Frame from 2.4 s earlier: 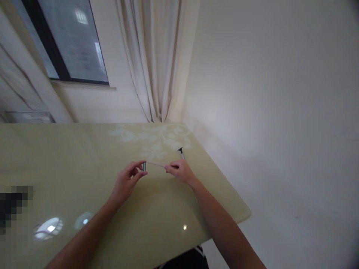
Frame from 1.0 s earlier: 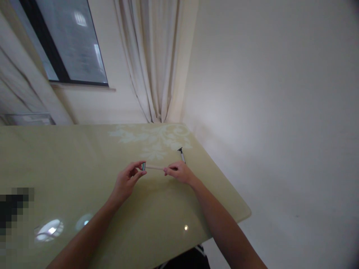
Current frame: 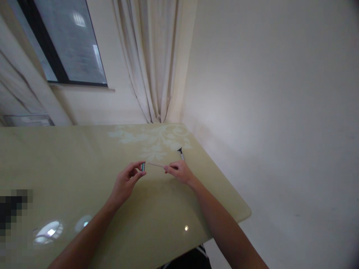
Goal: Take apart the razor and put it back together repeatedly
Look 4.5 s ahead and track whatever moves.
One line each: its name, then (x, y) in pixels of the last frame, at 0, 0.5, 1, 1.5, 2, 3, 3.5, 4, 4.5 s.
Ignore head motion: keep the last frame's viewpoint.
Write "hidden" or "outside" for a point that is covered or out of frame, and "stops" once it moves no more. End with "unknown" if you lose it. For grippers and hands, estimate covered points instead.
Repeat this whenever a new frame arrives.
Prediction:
small pale cleaning brush: (158, 165) (156, 172) (159, 165) (159, 166) (157, 171) (157, 172) (159, 169) stops

